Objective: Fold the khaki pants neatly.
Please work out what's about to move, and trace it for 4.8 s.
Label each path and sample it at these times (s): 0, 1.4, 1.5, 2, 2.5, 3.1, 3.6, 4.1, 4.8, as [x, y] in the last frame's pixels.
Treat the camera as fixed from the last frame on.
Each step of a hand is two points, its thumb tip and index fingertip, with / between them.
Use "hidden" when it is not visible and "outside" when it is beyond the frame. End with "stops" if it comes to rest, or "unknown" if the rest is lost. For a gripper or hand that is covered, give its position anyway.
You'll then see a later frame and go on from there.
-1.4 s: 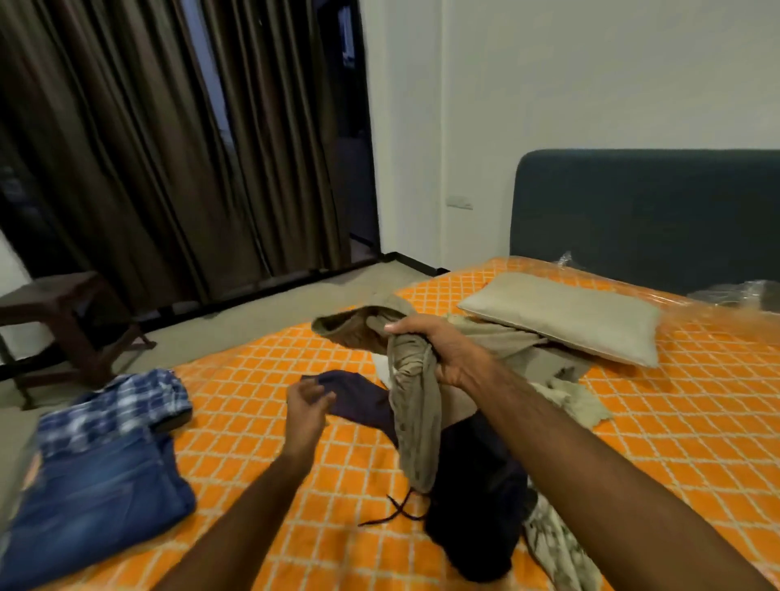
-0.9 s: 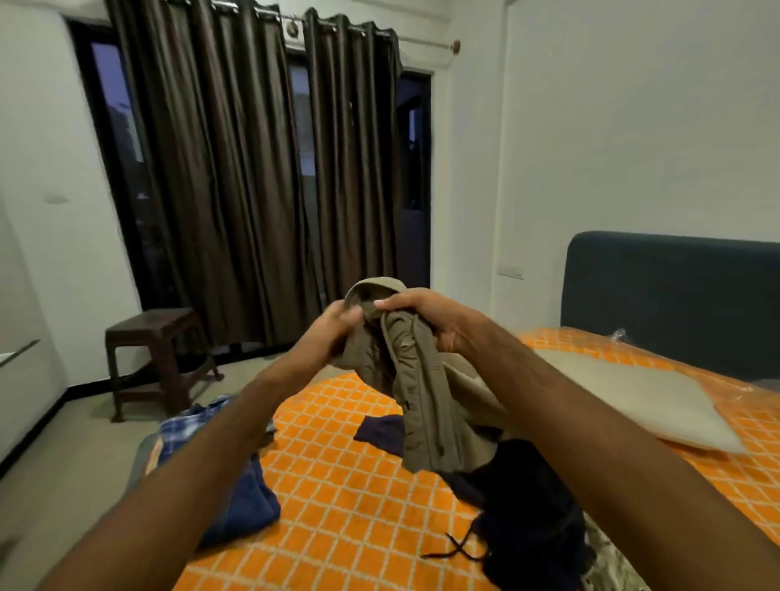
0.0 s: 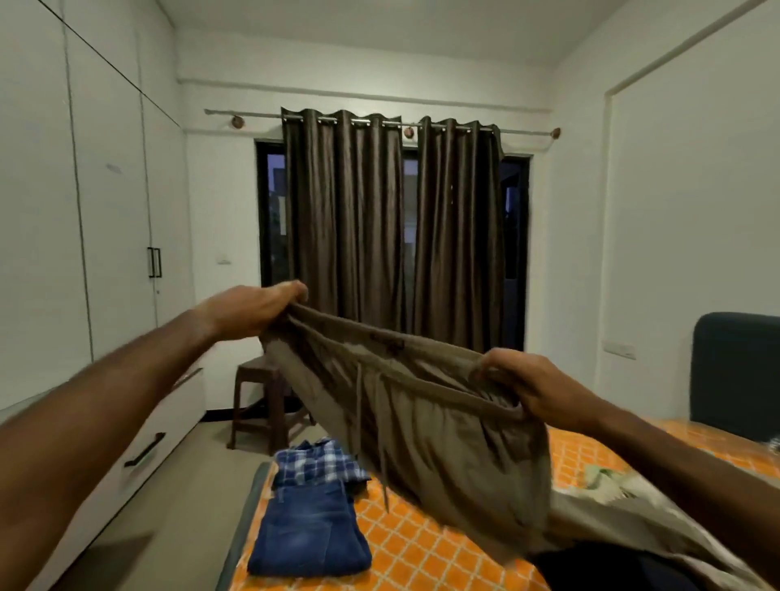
khaki pants: [445, 445] [386, 361] [388, 356] [402, 360] [387, 414] [414, 424] [420, 428] [407, 446] [398, 446]
left hand: [296, 326]/[302, 307] [340, 184]/[319, 178] [369, 186]/[344, 178] [382, 204]/[372, 198] [365, 262]/[351, 257] [351, 313]/[349, 295] [384, 351]/[379, 300] [366, 354]/[372, 326] [361, 368]/[352, 353]
right hand: [497, 376]/[477, 377] [410, 204]/[418, 207] [385, 201]/[396, 202] [417, 199]/[434, 211] [413, 269]/[415, 272] [418, 281]/[412, 272] [454, 288]/[442, 269] [450, 322]/[448, 300] [435, 323]/[433, 311]

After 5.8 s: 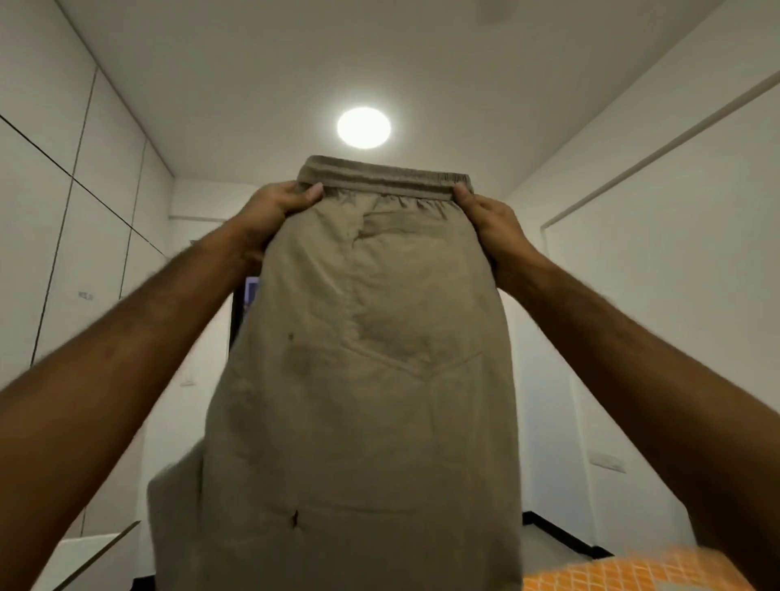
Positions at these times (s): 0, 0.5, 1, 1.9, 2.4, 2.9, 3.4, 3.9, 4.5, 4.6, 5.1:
khaki pants: [366, 414] [390, 579] outside outside outside outside outside outside outside outside outside
left hand: [324, 193]/[339, 200] [349, 381]/[354, 383] [373, 562]/[367, 560] outside outside outside outside outside outside outside outside
right hand: [454, 187]/[442, 209] [436, 375]/[436, 380] [442, 566]/[448, 560] outside outside outside outside outside outside outside outside

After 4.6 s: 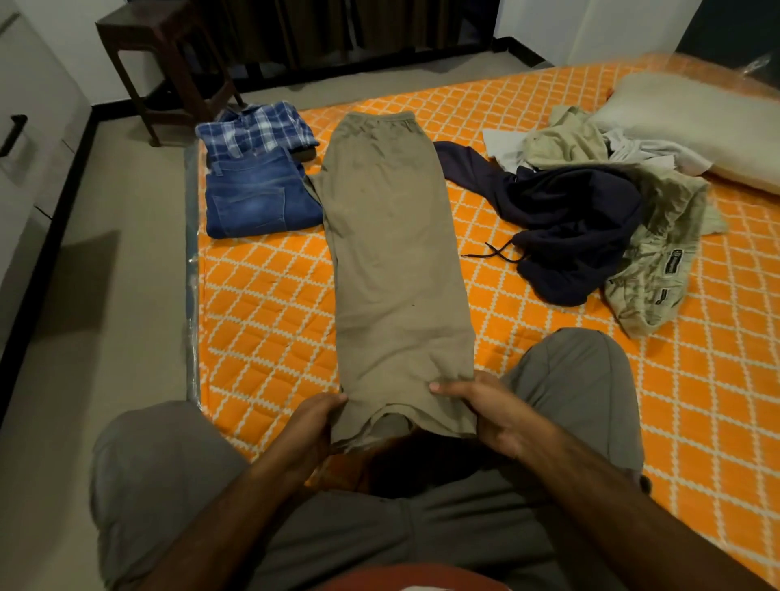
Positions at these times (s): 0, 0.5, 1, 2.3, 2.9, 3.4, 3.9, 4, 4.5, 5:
khaki pants: [395, 274] [396, 273] [394, 267] [396, 254] [400, 275] [401, 275] [399, 282] [402, 280] [402, 275] [401, 256]
left hand: [347, 395]/[356, 402] [361, 400]/[356, 396] [356, 371]/[369, 383] [483, 449]/[493, 422] [381, 410]/[362, 408] [394, 408]/[390, 419] [367, 450]/[362, 412] [389, 443]/[390, 420] [460, 469]/[440, 439] [374, 426]/[369, 423]
right hand: [426, 391]/[420, 379] [429, 380]/[424, 368] [432, 343]/[430, 347] [390, 263]/[376, 253] [461, 401]/[449, 380] [465, 406]/[452, 385] [474, 426]/[464, 417] [477, 436]/[469, 425] [497, 426]/[471, 422] [465, 372]/[492, 374]

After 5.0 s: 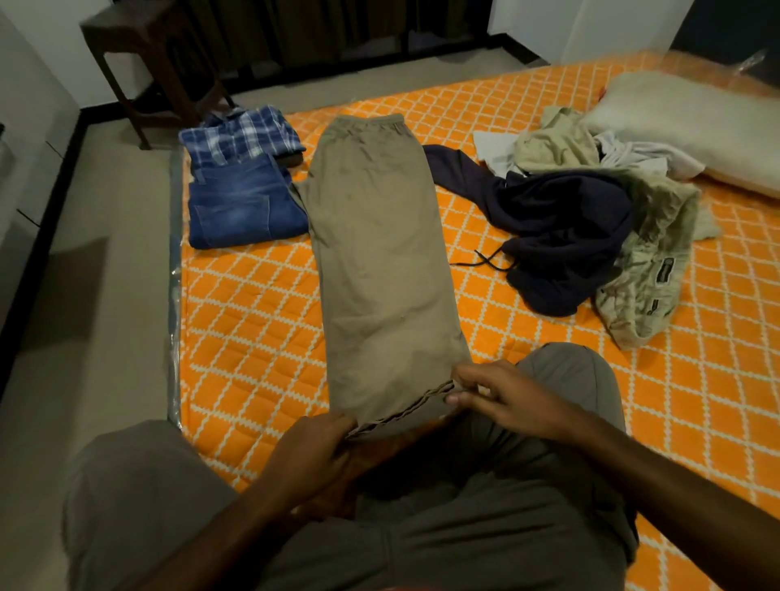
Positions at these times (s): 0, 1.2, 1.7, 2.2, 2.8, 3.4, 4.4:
khaki pants: [380, 271] [376, 233] [374, 227] [373, 233] [376, 248] [377, 260] [376, 242]
left hand: [354, 447]/[350, 443] [338, 282]/[316, 270] [329, 277]/[321, 253] [341, 350]/[341, 307] [345, 361]/[367, 335] [321, 322]/[322, 325] [343, 322]/[366, 284]
right hand: [445, 392]/[474, 394] [424, 288]/[441, 279] [437, 267]/[442, 260] [432, 333]/[433, 287] [425, 351]/[391, 337] [443, 308]/[422, 308] [413, 311]/[392, 281]

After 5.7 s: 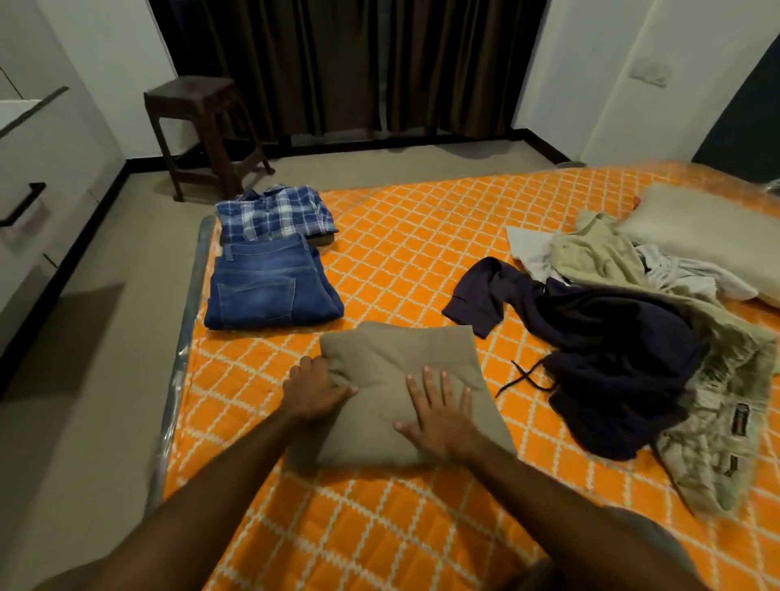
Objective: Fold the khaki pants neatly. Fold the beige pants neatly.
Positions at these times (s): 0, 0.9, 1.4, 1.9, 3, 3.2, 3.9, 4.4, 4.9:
khaki pants: [396, 392] [356, 355] [300, 304] [263, 271] [276, 276] stops
beige cargo pants: [719, 331] [719, 331] [719, 331] [719, 331] [719, 331] [719, 331] [719, 331] [719, 331] [679, 330]
navy hoodie: [609, 351] [609, 351] [609, 351] [609, 351] [605, 334] [625, 339] [633, 368] [561, 377] [583, 367]
left hand: [356, 385]/[322, 361] [312, 321]/[354, 335] unknown
right hand: [395, 418]/[411, 376] [356, 341]/[354, 321] unknown

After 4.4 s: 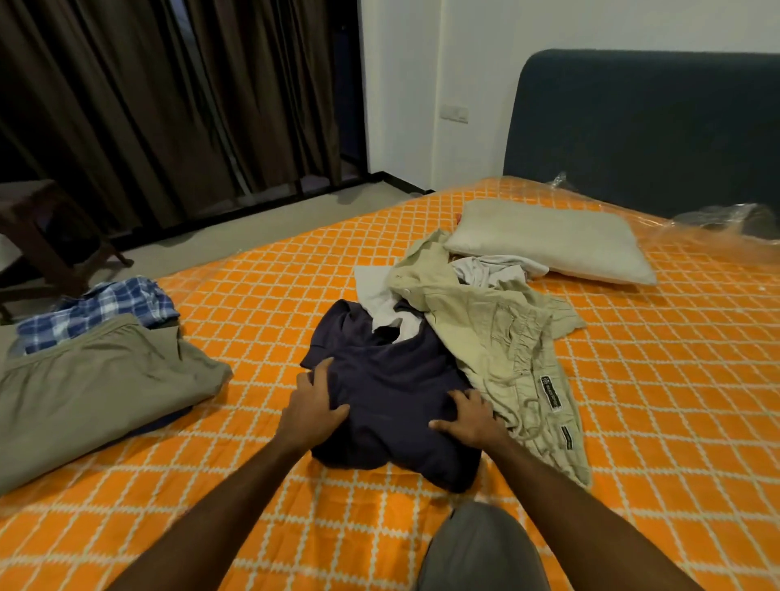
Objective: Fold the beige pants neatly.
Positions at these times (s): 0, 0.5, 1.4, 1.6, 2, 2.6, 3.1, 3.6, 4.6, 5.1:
beige cargo pants: [487, 327] [496, 312] [419, 330] [379, 418] [325, 468] [351, 456] [306, 426] [215, 119] outside outside
navy hoodie: [392, 396] [412, 383] [509, 390] [509, 390] [509, 390] [509, 390] [509, 390] [509, 390] hidden hidden
left hand: [352, 405]/[328, 360] [397, 403]/[350, 368] [337, 289]/[315, 196] [260, 402]/[274, 388] [237, 543]/[255, 511] [256, 492]/[254, 475] [196, 336]/[185, 323] outside unknown
right hand: [427, 427]/[450, 397] [502, 377]/[523, 371] [375, 308]/[343, 295] [336, 440]/[296, 412] [355, 473]/[337, 458] [406, 538]/[387, 510] [395, 379]/[384, 340] outside outside unknown

